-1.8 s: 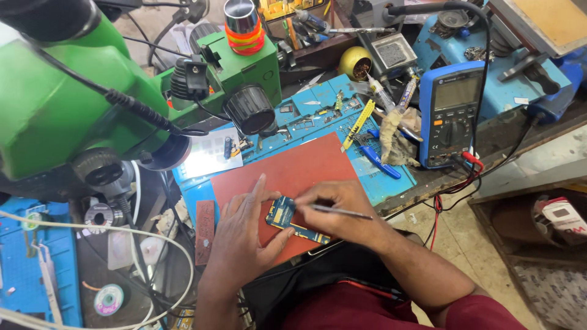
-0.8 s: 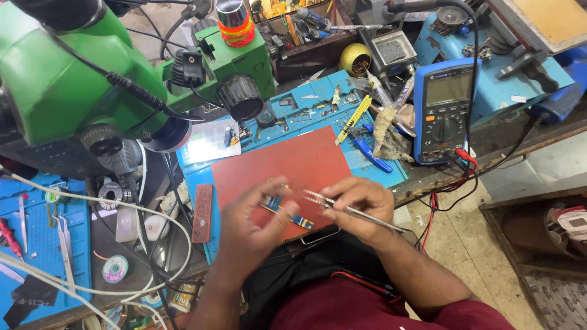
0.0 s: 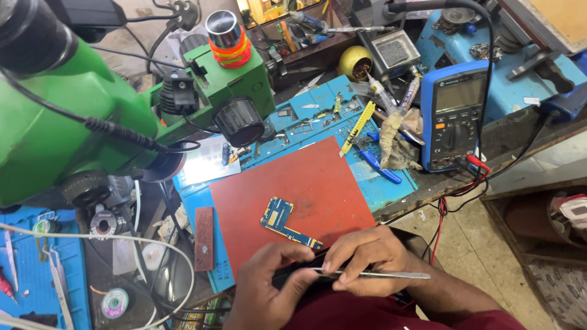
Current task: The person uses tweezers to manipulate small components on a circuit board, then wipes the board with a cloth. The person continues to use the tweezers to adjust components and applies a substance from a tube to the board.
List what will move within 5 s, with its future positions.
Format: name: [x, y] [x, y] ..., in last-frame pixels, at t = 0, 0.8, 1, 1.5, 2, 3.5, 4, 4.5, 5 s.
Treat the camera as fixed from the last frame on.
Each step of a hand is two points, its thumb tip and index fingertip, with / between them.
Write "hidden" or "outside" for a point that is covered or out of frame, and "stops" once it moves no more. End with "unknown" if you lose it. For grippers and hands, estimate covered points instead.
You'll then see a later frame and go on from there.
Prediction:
straight metal tweezers: [371, 274] [396, 189] [357, 166] [341, 171] [400, 169] hidden [267, 200] [284, 191] [284, 191]
clump of small metal parts: [483, 53] [483, 53] [483, 53] [483, 53] [483, 53] [483, 53] [483, 53] [483, 53] [427, 95]
left hand: [306, 267]/[302, 262] [308, 308]/[304, 307] [324, 322]/[313, 317] [297, 285]/[289, 279] [287, 272]/[282, 268] [217, 201]/[196, 187] [241, 211]/[242, 194] [240, 209]/[239, 205] [251, 207]/[250, 201]
right hand: [339, 286]/[349, 280] [356, 197]/[366, 180] [334, 188]/[342, 174] [320, 193]/[323, 186] [368, 185]/[359, 179] [286, 160]/[256, 151] [280, 208]/[268, 190] [486, 72]/[489, 44] [486, 89]/[482, 61]

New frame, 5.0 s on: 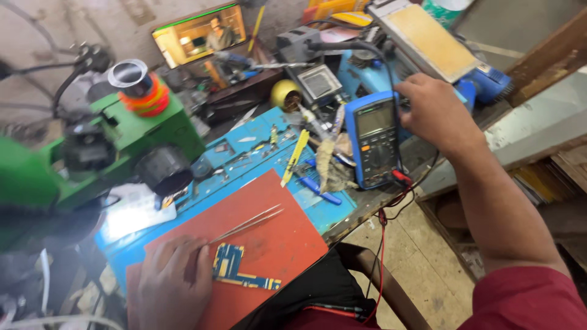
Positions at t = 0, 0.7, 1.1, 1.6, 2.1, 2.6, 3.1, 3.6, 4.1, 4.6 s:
clump of small metal parts: [349, 120] [282, 188] [217, 184] [207, 180] [182, 197] [180, 198] [177, 199] [292, 156] [408, 91] [277, 162]
left hand: [205, 248]/[203, 241] [212, 278]/[197, 261] [184, 324]/[173, 303] [178, 326]/[168, 310] [178, 324]/[168, 310] [174, 325]/[165, 312] [170, 326]/[162, 312] [120, 322]/[102, 306] [132, 293]/[112, 287] [212, 317]/[200, 327]
right hand: [404, 110]/[397, 88] [280, 207]/[269, 190] [199, 209]/[187, 195] [190, 201]/[175, 187] [162, 218]/[148, 205] [153, 225]/[142, 212] [155, 226]/[136, 212] [275, 175]/[270, 155] [406, 101]/[417, 80] [285, 173]/[271, 160]

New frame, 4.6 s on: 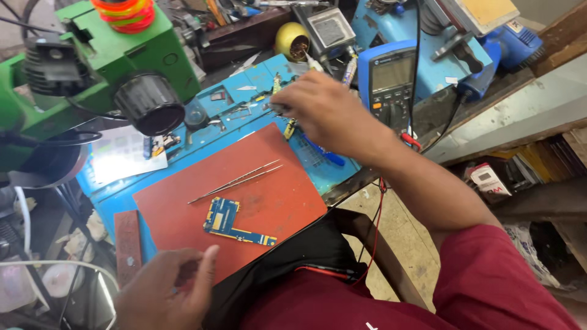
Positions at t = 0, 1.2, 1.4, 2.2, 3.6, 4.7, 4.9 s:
straight metal tweezers: [236, 182] [236, 182] [236, 182] [236, 182] hidden [250, 119] [206, 151]
clump of small metal parts: [281, 106] [352, 45] [346, 74] [425, 42] hidden hidden hidden
reddish-brown rectangular block: [128, 246] [128, 246] [128, 246] [128, 246] [114, 234] [97, 281] [90, 307]
left hand: [207, 258]/[194, 267] [194, 277]/[182, 282] [207, 283]/[194, 288] [138, 276]/[124, 280] [103, 249]/[87, 240] [82, 290]/[54, 283] [71, 318]/[44, 312]
right hand: [290, 115]/[276, 98] [358, 50]/[358, 27] [352, 83]/[348, 63] [422, 56]/[420, 43] [257, 150]/[235, 132] [239, 136]/[232, 126] [210, 172]/[193, 160]

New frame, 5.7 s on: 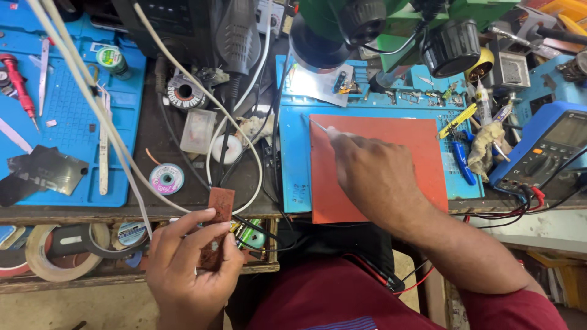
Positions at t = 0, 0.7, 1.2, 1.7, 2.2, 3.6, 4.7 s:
straight metal tweezers: [326, 130] [328, 125] [339, 146] [347, 123] [352, 183] [478, 183] [441, 196]
reddish-brown rectangular block: [216, 227] [222, 235] [227, 233] [216, 230] [222, 231] [314, 141] [291, 145]
left hand: [227, 235]/[221, 225] [235, 246]/[230, 238] [242, 244]/[239, 236] [237, 242]/[235, 234] [251, 241]/[250, 233] [367, 152]/[368, 141] [395, 205]/[392, 163]
right hand: [344, 150]/[331, 129] [351, 141]/[334, 123] [371, 155]/[340, 139] [384, 135]/[367, 126] [398, 183]/[367, 178] [498, 209]/[516, 181] [468, 203]/[486, 168]

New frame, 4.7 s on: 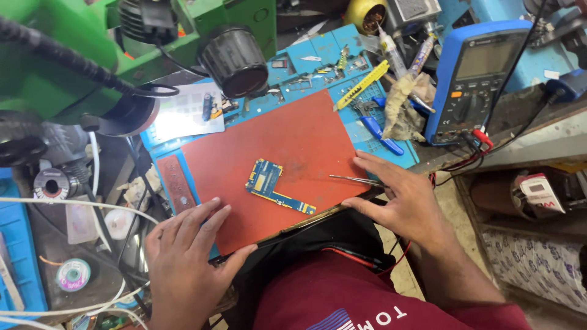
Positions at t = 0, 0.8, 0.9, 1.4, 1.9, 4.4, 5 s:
straight metal tweezers: [360, 181] [316, 152] stops
left hand: [251, 248]/[223, 208] [288, 236]/[257, 190] [285, 236]/[254, 191] [286, 250]/[251, 201] [295, 266]/[262, 217] [287, 253]/[245, 201] [332, 243]/[270, 179]
right hand: [349, 205]/[359, 158] [356, 152]/[355, 131] [365, 158]/[357, 127] [367, 155]/[349, 128] [377, 173]/[360, 143] [351, 127]/[359, 111] [362, 159]/[363, 151]

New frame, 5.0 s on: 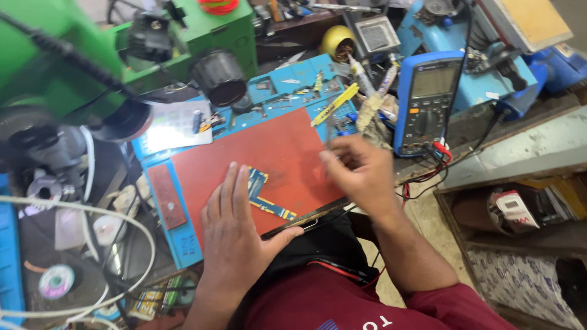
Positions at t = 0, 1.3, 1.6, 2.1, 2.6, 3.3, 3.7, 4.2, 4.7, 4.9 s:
crumpled beige cloth: [372, 119] [297, 277] [288, 249] [287, 248] [271, 255] [287, 204] [278, 159] [283, 140] [282, 159] [285, 156]
yellow squeeze bottle: hidden hidden outside outside outside outside outside outside [35, 305] [192, 210]
left hand: [298, 229]/[240, 167] [310, 278]/[294, 254] [273, 260]/[263, 251] [258, 263]/[247, 244] [267, 253]/[264, 241] [285, 229]/[276, 222] [173, 271]/[165, 270] outside [57, 279]/outside [213, 231]/[187, 215]
right hand: [324, 155]/[325, 149] [319, 270]/[318, 260] [316, 259]/[306, 231] [302, 240]/[296, 219] [291, 259]/[273, 232] [289, 200]/[281, 204] [277, 164]/[269, 159] [262, 149]/[263, 144] [263, 162]/[268, 149] [277, 157]/[271, 152]

